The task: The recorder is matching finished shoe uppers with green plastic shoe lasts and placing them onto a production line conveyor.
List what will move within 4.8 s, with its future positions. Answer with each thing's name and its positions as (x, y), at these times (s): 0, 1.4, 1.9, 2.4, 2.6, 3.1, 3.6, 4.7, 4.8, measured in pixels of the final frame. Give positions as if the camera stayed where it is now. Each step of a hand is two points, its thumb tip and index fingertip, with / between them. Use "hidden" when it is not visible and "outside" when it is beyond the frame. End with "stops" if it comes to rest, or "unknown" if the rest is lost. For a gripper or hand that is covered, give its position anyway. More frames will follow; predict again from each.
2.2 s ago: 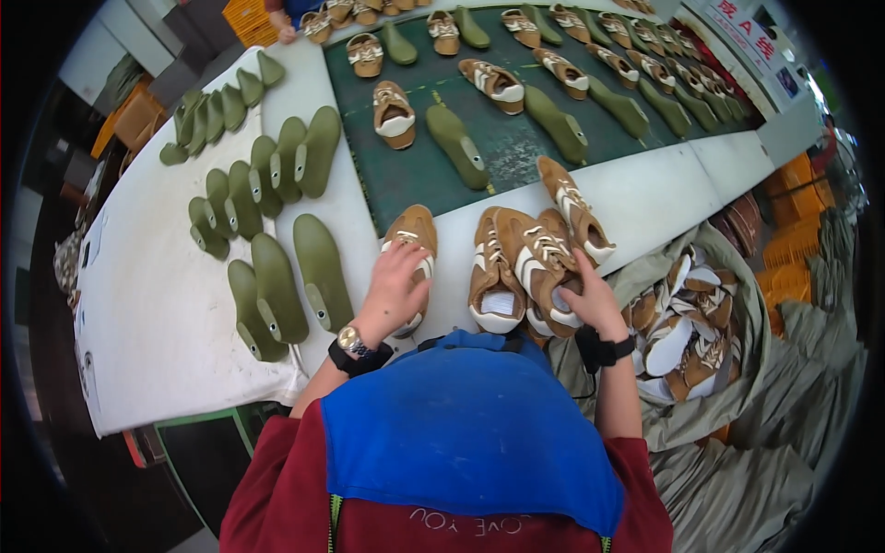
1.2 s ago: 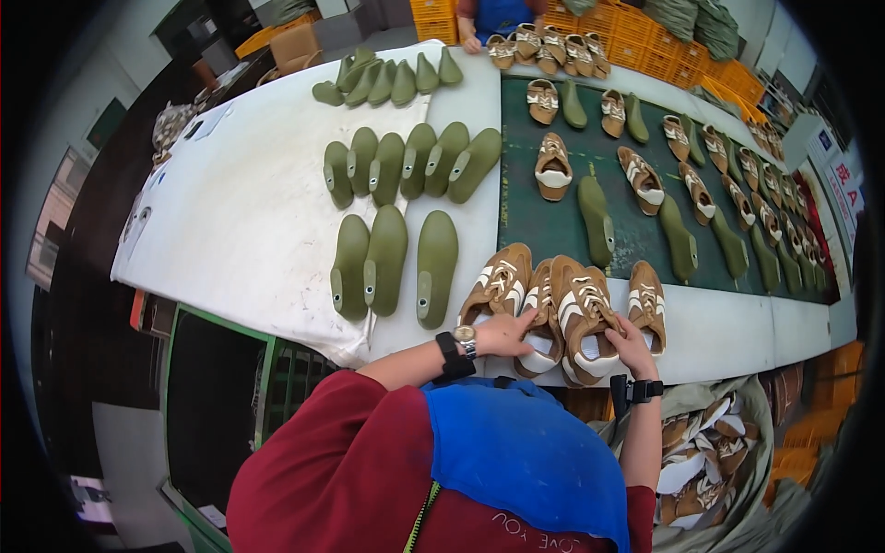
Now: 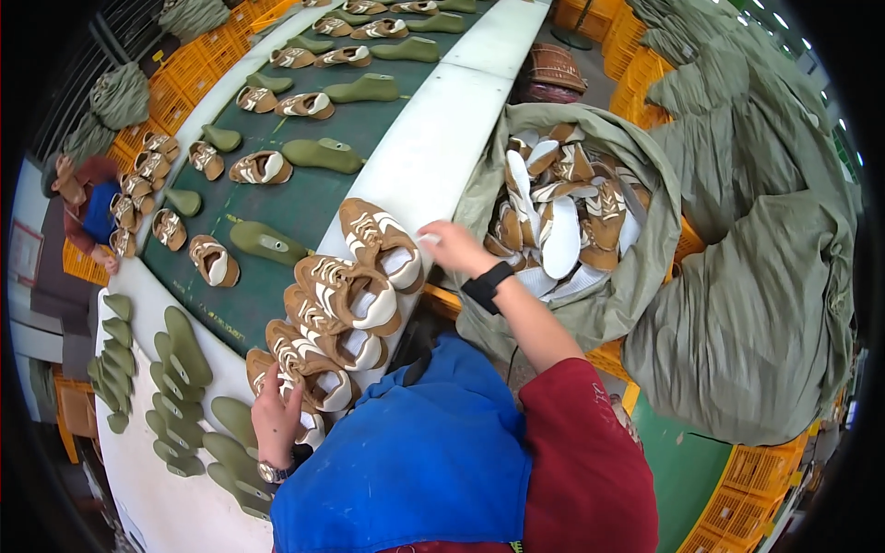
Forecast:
brown and white shoe upper: (270, 384) (272, 382) (272, 382) (272, 382) (272, 382) (272, 382) (272, 382) (277, 406) (281, 402)
brown and white shoe upper: hidden hidden hidden (545, 206) (530, 234) (471, 255) (426, 250) (420, 169) (419, 166)
left hand: (298, 388)/(275, 366) (349, 356)/(326, 329) (358, 363)/(336, 335) (365, 338)/(346, 309) (380, 322)/(367, 287) (452, 344)/(451, 275) (432, 332)/(400, 268) (313, 452)/(293, 447) (321, 445)/(300, 439)
right hand: (425, 239)/(421, 234) (441, 225)/(434, 217) (482, 243)/(495, 233) (602, 179)/(590, 181) (588, 169)/(567, 170) (503, 179)/(484, 183) (447, 230)/(437, 198) (433, 168)/(421, 156) (433, 158)/(420, 151)

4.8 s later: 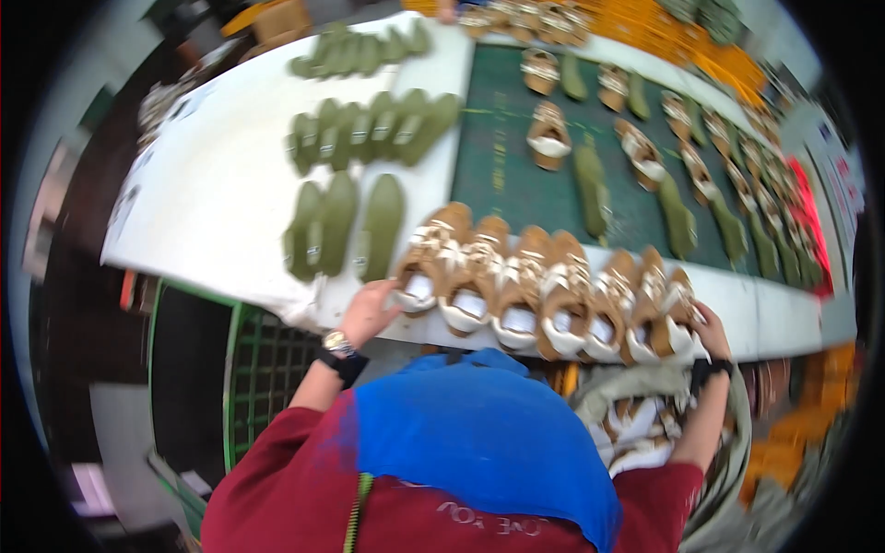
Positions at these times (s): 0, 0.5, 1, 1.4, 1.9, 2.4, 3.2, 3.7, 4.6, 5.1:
brown and white shoe upper: (473, 274) (473, 274) (473, 274) (473, 274) (473, 274) (473, 274) (510, 276) (503, 272) (517, 273) (517, 273)
brown and white shoe upper: (647, 304) (646, 296) (650, 304) (651, 293) (669, 297) (669, 299) (668, 305) (645, 307) (636, 306) (636, 306)
brown and white shoe upper: (678, 310) (678, 305) (682, 316) (682, 313) (696, 319) (696, 319) (701, 310) (674, 289) (675, 309) (675, 309)
green plastic shoe last: (301, 231) (302, 219) (311, 216) (311, 207) (312, 214) (282, 235) stops
left hand: (399, 308)/(397, 285) (327, 234)/(294, 226) (344, 247)/(319, 254) (340, 242)/(317, 239) (344, 246)/(320, 241) (432, 270)/(427, 235) (497, 309)/(499, 267) (470, 301)/(466, 270) (447, 294)/(449, 252) (473, 295)/(476, 264)
right hand: (688, 321)/(689, 305) (628, 339)/(656, 301) (625, 346)/(652, 311) (620, 335)/(645, 300) (643, 336)/(664, 304) (641, 336)/(663, 305) (657, 312)/(678, 295) (660, 326)/(662, 307) (696, 416)/(699, 420) (689, 405)/(689, 402)

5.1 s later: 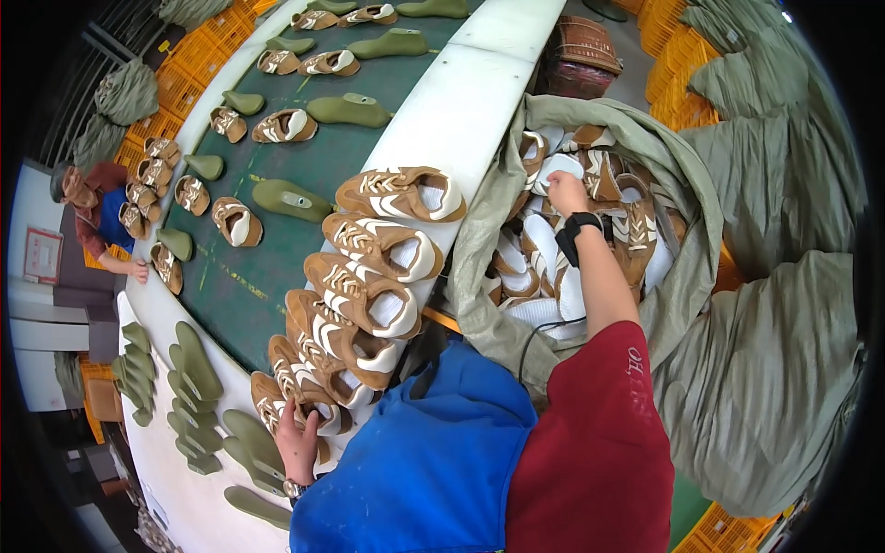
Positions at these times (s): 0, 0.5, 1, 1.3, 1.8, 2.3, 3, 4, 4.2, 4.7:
brown and white shoe upper: hidden (532, 162) (541, 202) (553, 219) (460, 224) (214, 410) (203, 461) (223, 445) (254, 386) (442, 334)
green plastic shoe last: (196, 361) (196, 361) (196, 361) (196, 361) (196, 361) (196, 361) (196, 361) (196, 361) (194, 361) (219, 311)
left hand: (313, 416)/(292, 400) (323, 447)/(303, 437) (317, 411)/(298, 394) (318, 403)/(298, 384) (339, 375)/(312, 338) (216, 412)/(237, 367) (218, 435)/(232, 403) (226, 408)/(223, 400) (206, 383)/(188, 371) (213, 322)/(200, 311)
right hand: (551, 182)/(549, 180) (525, 190)/(530, 174) (530, 224)/(538, 222) (533, 232)/(540, 234) (506, 255)/(503, 256) (298, 437)/(276, 414) (223, 452)/(195, 432) (268, 443)/(261, 424) (297, 377)/(296, 364) (541, 350)/(529, 319)

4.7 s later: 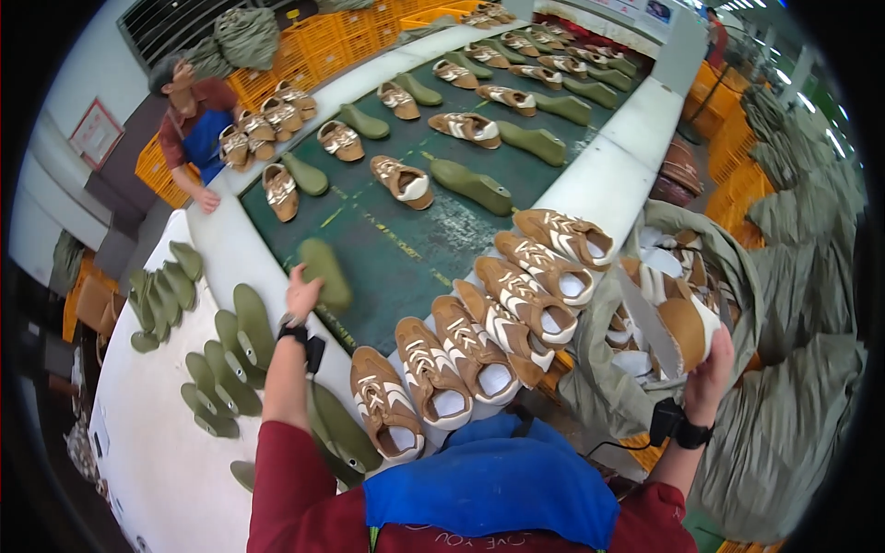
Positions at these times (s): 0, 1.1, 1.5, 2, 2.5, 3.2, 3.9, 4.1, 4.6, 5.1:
brown and white shoe upper: (666, 318) (422, 291) (330, 251) (339, 244) (337, 226) stops
green plastic shoe last: (325, 274) (392, 242) (413, 233) stops
grey-green woven sack: (664, 311) (664, 311) (664, 311) (664, 311) (664, 311) (666, 327) (668, 337) (680, 334) (672, 314) (674, 319)
left hand: (320, 280)/(303, 264) (418, 407)/(416, 376) (343, 273)/(325, 268) (357, 269)/(341, 260) (326, 351)/(321, 321) (446, 427)/(453, 387) (483, 431)/(494, 391) (502, 429)/(511, 389) (523, 419)/(521, 379) (538, 405)/(539, 365)
right hand: (717, 330)/(706, 318) (447, 416)/(443, 395) (631, 357)/(633, 349) (600, 411)/(604, 408) (650, 376)/(663, 366) (718, 329)/(712, 330) (763, 384)/(771, 382) (686, 326)/(682, 317) (734, 270)/(742, 265) (728, 304)/(733, 297)

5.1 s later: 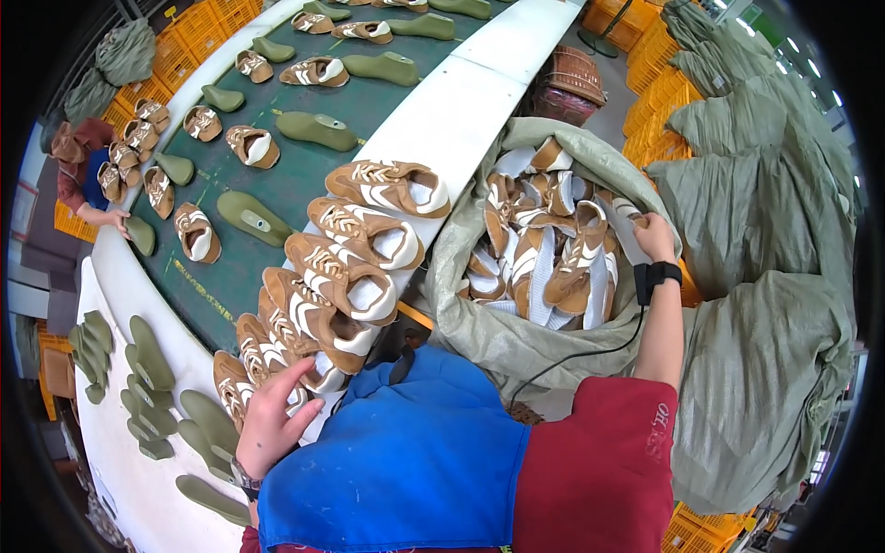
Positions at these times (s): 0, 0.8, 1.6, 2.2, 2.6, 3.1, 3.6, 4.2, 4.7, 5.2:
brown and white shoe upper: (625, 224) (591, 264) (493, 206) (493, 206) (493, 206) (493, 206) (494, 252) (265, 348) (197, 422) (201, 395)
brown and white shoe upper: hidden hidden (558, 221) (584, 191) (605, 221) (578, 230) (563, 255) hidden hidden hidden
right hand: (637, 227)/(644, 217) (629, 296)/(631, 261) (573, 218)/(589, 206) (631, 190)/(628, 191) (680, 209)/(671, 204) (634, 196)/(626, 197) (468, 309)/(473, 301) (334, 449)/(329, 423) (246, 494)/(211, 474) (221, 412)/(205, 393)

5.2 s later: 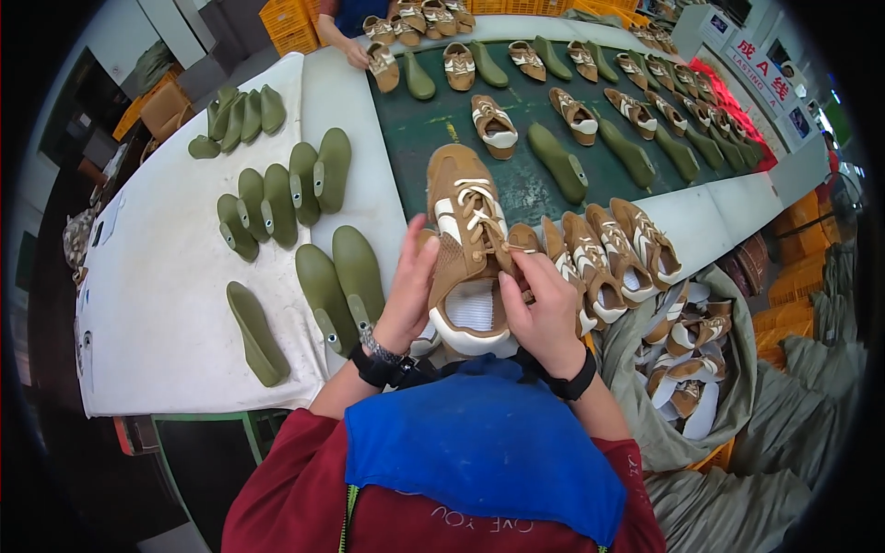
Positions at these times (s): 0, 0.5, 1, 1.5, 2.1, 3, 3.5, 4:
brown and white shoe upper: (469, 249) (472, 260) (544, 236) (581, 251) (594, 248) (429, 128) (438, 133) (443, 130)
green plastic shoe last: (332, 170) (332, 170) (331, 161) (375, 159) (466, 168) (487, 167) stops
left hand: (434, 241)/(439, 223) (454, 267)/(445, 247) (346, 188)/(342, 167) (410, 169)/(403, 164) (485, 196)/(479, 181) (417, 165)/(410, 154) (433, 169)/(423, 148) (348, 258)/(344, 224)
right hand: (504, 280)/(511, 254) (504, 288)/(510, 260) (544, 305)/(562, 280) (580, 316)/(603, 298) (581, 319)/(605, 302) (551, 405)/(550, 402) (542, 466)/(545, 467) (552, 403)/(553, 402)

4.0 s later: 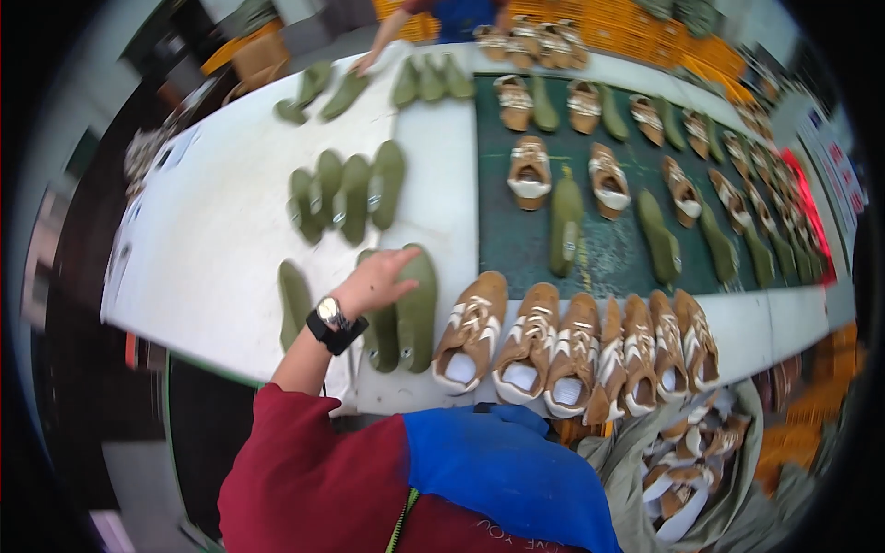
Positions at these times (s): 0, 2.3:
left hand: (411, 285)/(416, 250) (413, 362)/(420, 335)
right hand: (557, 460)/(557, 459) (539, 443)/(542, 438)

